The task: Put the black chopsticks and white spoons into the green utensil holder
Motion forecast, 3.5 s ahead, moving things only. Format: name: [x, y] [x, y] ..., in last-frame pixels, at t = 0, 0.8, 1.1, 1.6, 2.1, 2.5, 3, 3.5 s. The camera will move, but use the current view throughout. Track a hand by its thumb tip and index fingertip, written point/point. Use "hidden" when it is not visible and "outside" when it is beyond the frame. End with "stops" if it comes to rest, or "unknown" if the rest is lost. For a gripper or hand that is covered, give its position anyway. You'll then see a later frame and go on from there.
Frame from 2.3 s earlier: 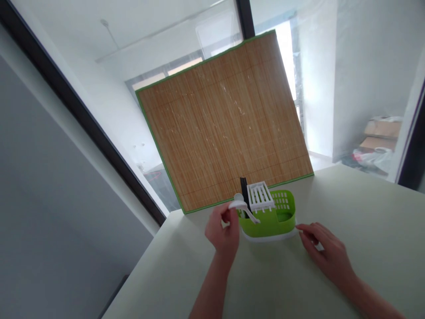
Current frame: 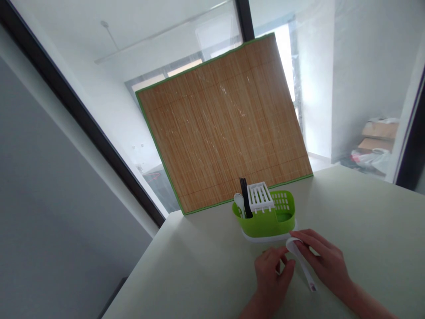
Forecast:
white spoon: [301, 261] [285, 259] [268, 243] [236, 200] [239, 204] [237, 204] stops
left hand: [291, 262]/[291, 253] [274, 251]/[277, 255] [257, 235]/[259, 244] [229, 194]/[230, 199] [238, 204]/[236, 210] [234, 206]/[235, 214] [296, 298]/[292, 298] [298, 297]/[291, 296]
right hand: [300, 245]/[291, 236] [282, 258]/[286, 267] [282, 259]/[280, 261] [283, 257]/[280, 261] [283, 260]/[280, 265] [282, 260]/[280, 266] [285, 261]/[282, 264] [261, 221]/[272, 196]

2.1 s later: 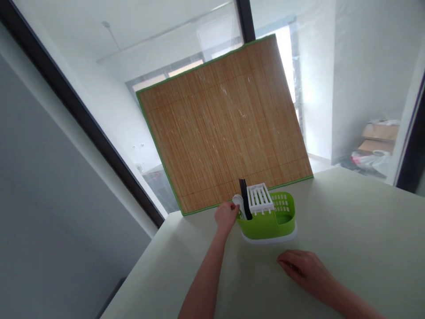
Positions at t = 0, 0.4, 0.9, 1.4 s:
left hand: [238, 205]/[236, 211] [234, 207]/[234, 215] [296, 301]/[291, 301] [298, 300]/[291, 299]
right hand: [282, 263]/[280, 268] [282, 263]/[280, 269] [285, 263]/[282, 267] [261, 223]/[272, 198]

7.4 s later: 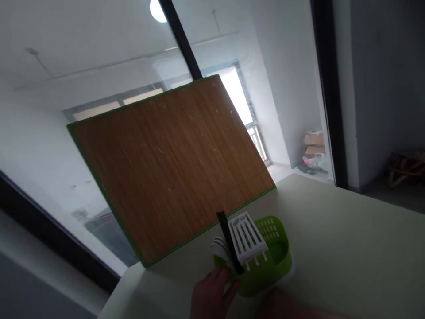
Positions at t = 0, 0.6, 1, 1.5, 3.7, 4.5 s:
bunch of white spoons: [222, 251] [219, 258] [221, 253] [222, 253] outside outside
left hand: [236, 281]/[230, 283] [218, 254]/[212, 238] [222, 245]/[218, 241] [230, 247]/[228, 240] outside [217, 214]/[227, 219]
right hand: outside outside [263, 313]/[259, 318] outside outside outside

